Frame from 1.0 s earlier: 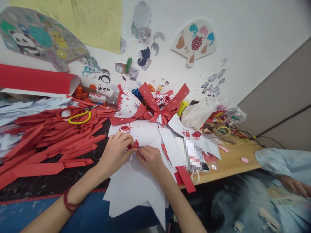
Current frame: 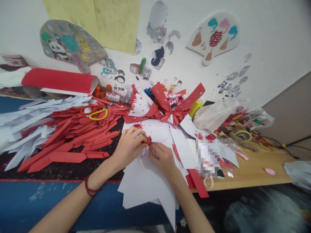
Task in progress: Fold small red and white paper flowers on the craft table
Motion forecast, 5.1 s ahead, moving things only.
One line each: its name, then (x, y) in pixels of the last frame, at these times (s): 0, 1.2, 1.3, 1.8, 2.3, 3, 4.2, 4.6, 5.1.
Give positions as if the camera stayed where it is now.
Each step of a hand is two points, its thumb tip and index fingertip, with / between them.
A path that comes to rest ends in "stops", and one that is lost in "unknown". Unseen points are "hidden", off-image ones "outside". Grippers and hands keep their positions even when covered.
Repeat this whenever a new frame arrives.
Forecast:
left hand: (147, 142)/(146, 142) (151, 146)/(152, 145) (152, 148)/(153, 147) (149, 144)/(151, 144) (150, 144)/(149, 144) (149, 141)/(148, 143) (154, 149)/(150, 128) (151, 144)/(152, 135) (150, 144)/(152, 137)
right hand: (151, 149)/(148, 147) (149, 150)/(156, 132) (149, 151)/(155, 132) (151, 147)/(154, 137) (151, 147)/(157, 134) (152, 146)/(159, 135) (154, 146)/(157, 136) (156, 145)/(158, 135) (153, 143)/(154, 134)

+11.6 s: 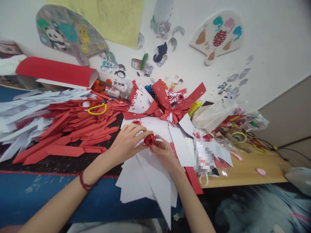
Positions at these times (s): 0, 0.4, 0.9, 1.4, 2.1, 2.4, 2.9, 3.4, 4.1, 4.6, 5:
red and white paper flower: (150, 140) (149, 141) (150, 140) (155, 136) (151, 138) (148, 137) (147, 137) (145, 137) (149, 135) stops
left hand: (147, 143)/(152, 132) (147, 143)/(151, 134) (148, 144)/(152, 132) (146, 146)/(153, 135) (150, 145)/(153, 140) (150, 145)/(149, 140) stops
right hand: (152, 145)/(152, 137) (152, 147)/(151, 138) (153, 146)/(151, 137) (157, 140)/(157, 128) (155, 140)/(154, 130) (159, 139)/(159, 133) (152, 144)/(151, 141) (151, 144)/(150, 145) stops

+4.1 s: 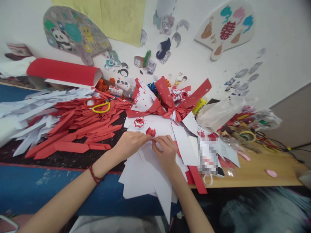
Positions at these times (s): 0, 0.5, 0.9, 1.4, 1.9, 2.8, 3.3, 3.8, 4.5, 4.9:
red and white paper flower: (151, 133) (151, 134) (151, 134) (150, 133) (147, 135) (153, 140) (152, 138) (147, 135) (147, 138) (151, 136)
left hand: (148, 140)/(150, 138) (148, 141)/(150, 138) (148, 141)/(150, 138) (148, 139)/(147, 141) (149, 143)/(146, 146) (152, 144)/(149, 145) (152, 139)/(150, 141) (151, 138)/(147, 139) (147, 134)/(143, 137) (147, 131)/(144, 132)
right hand: (155, 141)/(152, 141) (156, 142)/(152, 141) (155, 141)/(152, 142) (155, 140)/(153, 138) (155, 143)/(151, 146) (159, 143)/(154, 143) (157, 138)/(159, 138) (153, 141)/(152, 142) (150, 145)/(147, 146) (158, 140)/(157, 144)

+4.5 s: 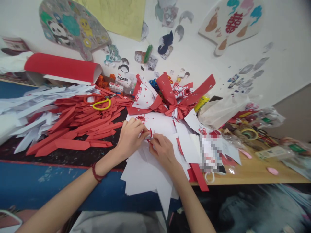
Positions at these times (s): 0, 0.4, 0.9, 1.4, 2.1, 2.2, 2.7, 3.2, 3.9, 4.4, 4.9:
red and white paper flower: (149, 136) (153, 133) (154, 136) (155, 137) (155, 137) (155, 137) (154, 135) (153, 134) (153, 133) (155, 136) (153, 133)
left hand: (149, 131)/(145, 134) (149, 129)/(146, 129) (153, 138)/(152, 135) (153, 139)/(153, 137) (153, 139)/(153, 137) (152, 139)/(154, 137) (150, 136)/(152, 137) (150, 139)/(151, 140) (151, 137)/(150, 138) (151, 138)/(150, 138) (153, 135)/(150, 134)
right hand: (152, 143)/(149, 144) (160, 138)/(159, 142) (160, 137)/(160, 135) (158, 138)/(157, 137) (158, 138)/(156, 138) (158, 138)/(156, 138) (157, 139)/(154, 137) (157, 139)/(153, 142) (157, 138)/(154, 140) (161, 139)/(155, 140) (155, 138)/(155, 141)

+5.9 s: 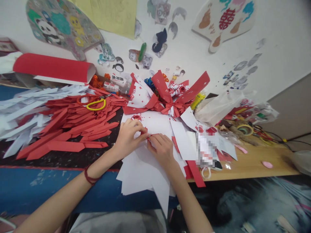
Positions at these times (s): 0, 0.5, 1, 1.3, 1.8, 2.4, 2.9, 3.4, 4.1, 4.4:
red and white paper flower: (145, 133) (147, 136) (152, 133) (151, 133) (150, 134) (150, 132) (150, 131) (148, 131) (150, 134) (151, 134)
left hand: (148, 133)/(146, 135) (144, 129)/(142, 131) (150, 138)/(150, 134) (149, 137)/(149, 134) (148, 137)/(149, 135) (148, 135)/(152, 133) (148, 133)/(149, 133) (143, 137)/(148, 141) (149, 139)/(148, 138) (149, 138)/(149, 139)
right hand: (150, 140)/(149, 142) (149, 141)/(149, 146) (157, 134)/(157, 137) (152, 137)/(155, 132) (153, 136)/(153, 134) (155, 136)/(153, 137) (154, 137)/(151, 137) (153, 140)/(151, 145) (157, 141)/(152, 141) (157, 138)/(154, 140)

